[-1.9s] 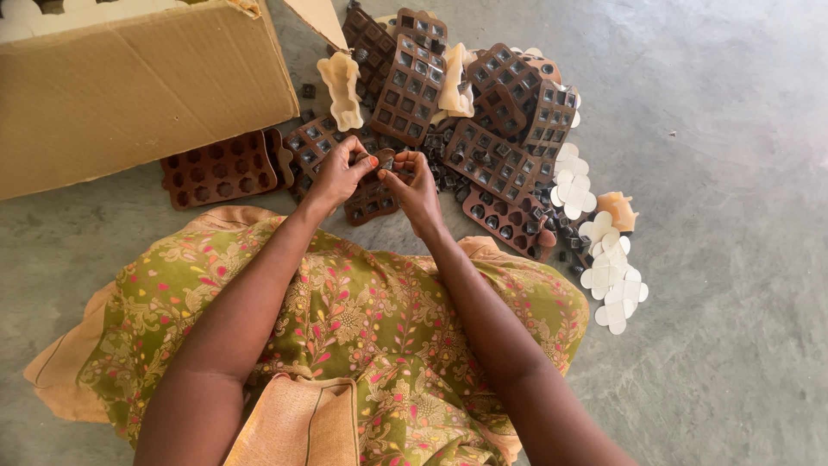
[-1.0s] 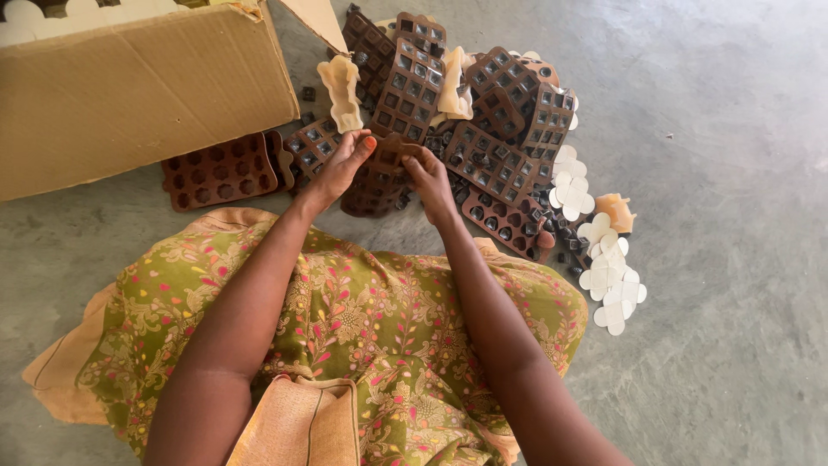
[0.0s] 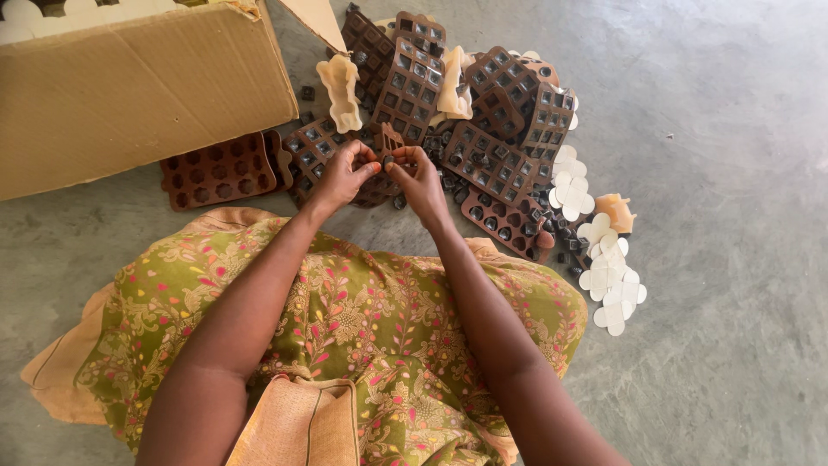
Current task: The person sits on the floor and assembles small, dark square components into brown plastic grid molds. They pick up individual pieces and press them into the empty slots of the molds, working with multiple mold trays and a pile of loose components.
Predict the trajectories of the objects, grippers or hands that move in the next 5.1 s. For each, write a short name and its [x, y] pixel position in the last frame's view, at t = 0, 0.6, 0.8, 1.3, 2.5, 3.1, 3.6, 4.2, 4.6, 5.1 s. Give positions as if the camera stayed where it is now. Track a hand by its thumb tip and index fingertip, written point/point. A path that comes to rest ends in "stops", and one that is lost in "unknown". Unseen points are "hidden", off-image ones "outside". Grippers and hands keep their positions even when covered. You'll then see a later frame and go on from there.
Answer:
brown square-grid silicone mold: [382, 166] [383, 165] [384, 169] [372, 162] [370, 161] [358, 165] [363, 168] [362, 167] [363, 168] [359, 156]
left hand: [379, 166]/[372, 162] [377, 161]/[366, 150] [385, 175]/[378, 163] [374, 166]/[370, 165] [368, 160]/[368, 151] [366, 166]/[365, 158] [369, 166]/[363, 156] [373, 168]/[371, 156] [374, 169]/[373, 156] [366, 159]/[361, 147]
right hand: [387, 166]/[395, 153] [407, 157]/[413, 147] [401, 161]/[414, 145] [375, 176]/[388, 156] [400, 155]/[407, 142] [384, 170]/[400, 153] [378, 171]/[393, 159] [392, 160]/[390, 152] [386, 158]/[388, 152] [405, 156]/[416, 146]

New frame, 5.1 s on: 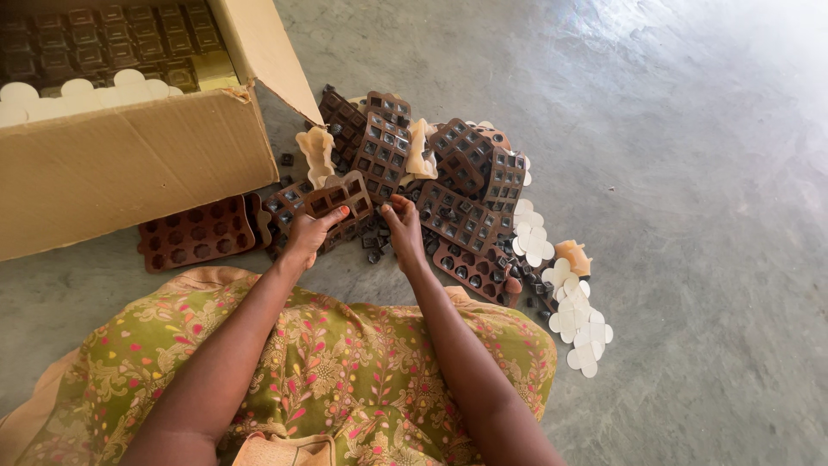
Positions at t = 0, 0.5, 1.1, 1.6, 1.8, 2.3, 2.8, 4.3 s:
brown square-grid silicone mold: [339, 208] [359, 213] [377, 198] [356, 208] [361, 207] [357, 203] [358, 199] [342, 199]
left hand: [346, 211]/[341, 200] [350, 201]/[350, 192] [359, 207]/[357, 201] [350, 209]/[355, 206] [353, 209]/[360, 206] [345, 202]/[349, 195] [353, 199]/[351, 193] [334, 191]/[339, 186]
right hand: [382, 207]/[392, 198] [369, 209]/[373, 194] [399, 191]/[396, 184] [355, 217]/[368, 202] [357, 215]/[376, 203] [391, 208]/[395, 190] [382, 197]/[390, 184] [390, 196]/[395, 185]

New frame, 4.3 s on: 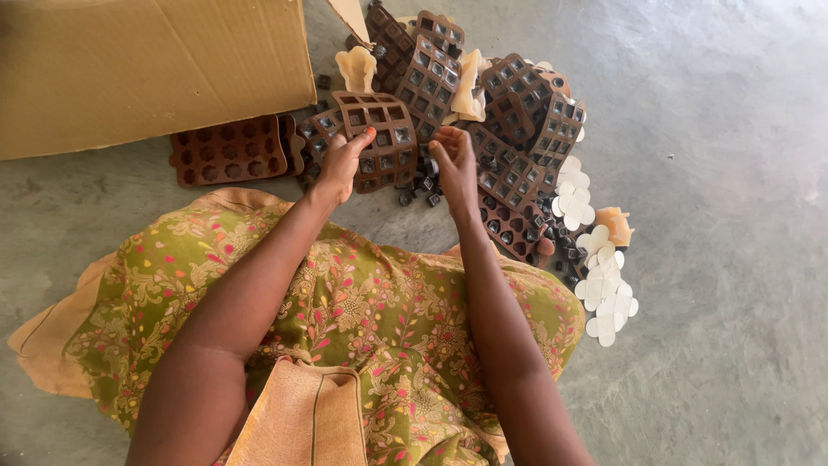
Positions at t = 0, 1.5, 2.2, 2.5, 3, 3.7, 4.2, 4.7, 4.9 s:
brown square-grid silicone mold: [380, 140] [382, 153] [390, 149] [413, 148] [419, 140] [393, 165] [396, 154] [397, 164] [399, 149]
left hand: [374, 130]/[378, 125] [393, 154]/[393, 140] [392, 140]/[390, 131] [395, 141]/[392, 133] [398, 151]/[401, 149] [394, 149]/[401, 159] [377, 136]/[387, 140] [393, 154]/[393, 153] [395, 158]/[398, 155]
right hand: [432, 143]/[439, 131] [414, 151]/[419, 143] [427, 141]/[418, 139] [444, 137]/[434, 135] [459, 138]/[463, 130] [416, 151]/[414, 138] [433, 157]/[438, 146] [419, 164]/[430, 144] [394, 172]/[410, 147]

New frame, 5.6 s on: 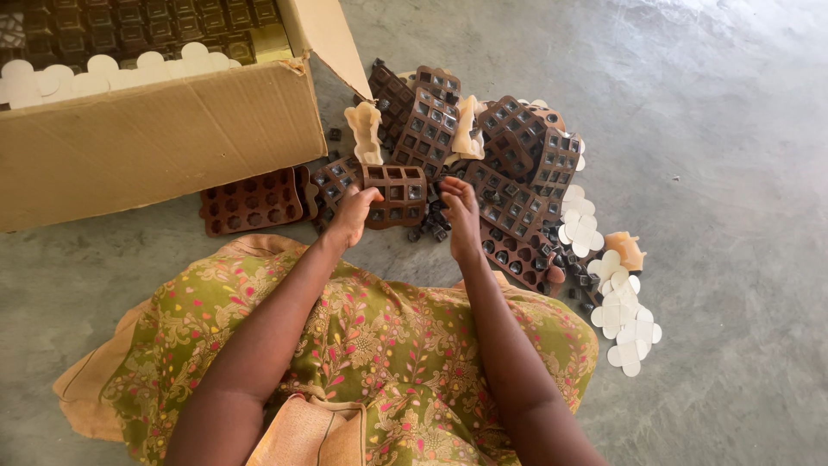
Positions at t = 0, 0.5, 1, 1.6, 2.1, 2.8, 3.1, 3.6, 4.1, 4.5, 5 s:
brown square-grid silicone mold: [393, 195] [389, 197] [389, 185] [397, 185] [421, 179] [387, 184] [397, 184] [392, 178] [384, 183] [377, 175] [378, 175]
left hand: [380, 194]/[382, 191] [398, 202]/[394, 190] [399, 197]/[395, 183] [392, 188]/[391, 174] [392, 189]/[387, 187] [388, 185]/[390, 185] [369, 175]/[376, 174] [377, 176]/[380, 172] [385, 187]/[381, 180] [378, 184]/[380, 183] [379, 180]/[381, 171]
right hand: [446, 195]/[447, 180] [402, 202]/[412, 183] [416, 192]/[417, 178] [422, 185]/[431, 166] [439, 179]/[462, 165] [396, 195]/[401, 176] [429, 178]/[434, 164] [397, 197]/[408, 180] [399, 197]/[406, 179] [382, 206]/[396, 178] [389, 202]/[394, 176]

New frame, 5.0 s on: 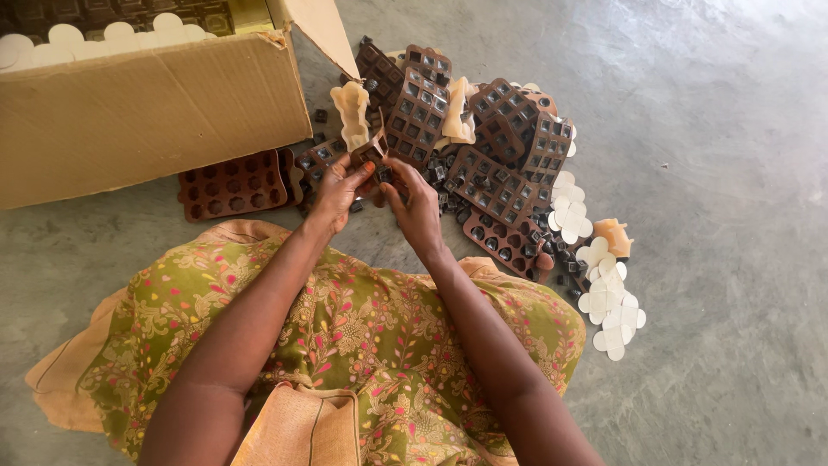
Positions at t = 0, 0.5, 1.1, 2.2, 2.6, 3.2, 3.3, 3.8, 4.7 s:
brown square-grid silicone mold: [371, 159] [367, 171] [390, 148] [315, 144] [155, 190] [239, 181] [241, 180] stops
brown square-grid silicone mold: [323, 167] [323, 167] [323, 167] [323, 167] [323, 167] [323, 167] [323, 167] [323, 167] [361, 175]
small dark square piece: [386, 175] [418, 165] hidden hidden hidden hidden hidden hidden hidden
left hand: [372, 164]/[374, 155] [361, 153]/[360, 154] [386, 171]/[380, 166] [296, 141]/[294, 134] [239, 144]/[251, 148] [265, 156]/[288, 143] [272, 158]/[293, 141] [278, 151]/[291, 140] [364, 186]/[363, 148]
right hand: [383, 187]/[388, 160] [407, 173]/[421, 156] [395, 171]/[404, 158] [451, 146]/[442, 143] [431, 156]/[441, 145] [432, 167]/[442, 155] [430, 170]/[441, 156] [427, 173]/[437, 157] [401, 178]/[409, 159]

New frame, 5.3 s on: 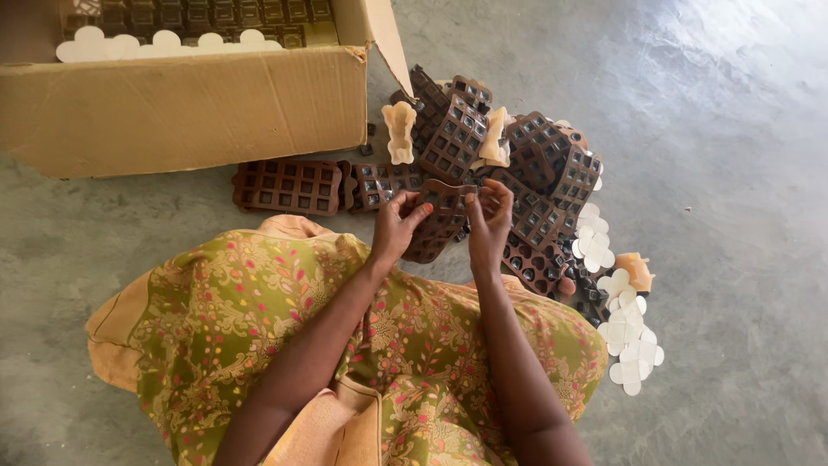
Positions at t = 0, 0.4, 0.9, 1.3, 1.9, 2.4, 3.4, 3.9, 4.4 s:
brown square-grid silicone mold: [436, 219] [434, 212] [433, 199] [439, 207] [431, 206] [428, 212] [429, 232] [423, 224] [425, 205]
small dark square piece: hidden [448, 194] [471, 197] hidden hidden hidden hidden hidden hidden
small dark square piece: hidden hidden hidden hidden hidden hidden [439, 213] [443, 193] hidden
left hand: [432, 206]/[427, 199] [436, 204]/[436, 201] [427, 193]/[429, 192] [443, 221]/[434, 205] [422, 200]/[418, 200] [411, 198]/[411, 197] [426, 206]/[418, 211] [413, 200]/[406, 205] [419, 191]/[412, 197]
right hand: [469, 196]/[479, 186] [440, 206]/[454, 193] [480, 198]/[480, 185] [444, 209]/[447, 198] [432, 208]/[442, 201] [470, 195]/[467, 189] [452, 202]/[446, 206] [447, 195]/[439, 185] [433, 208]/[436, 201]

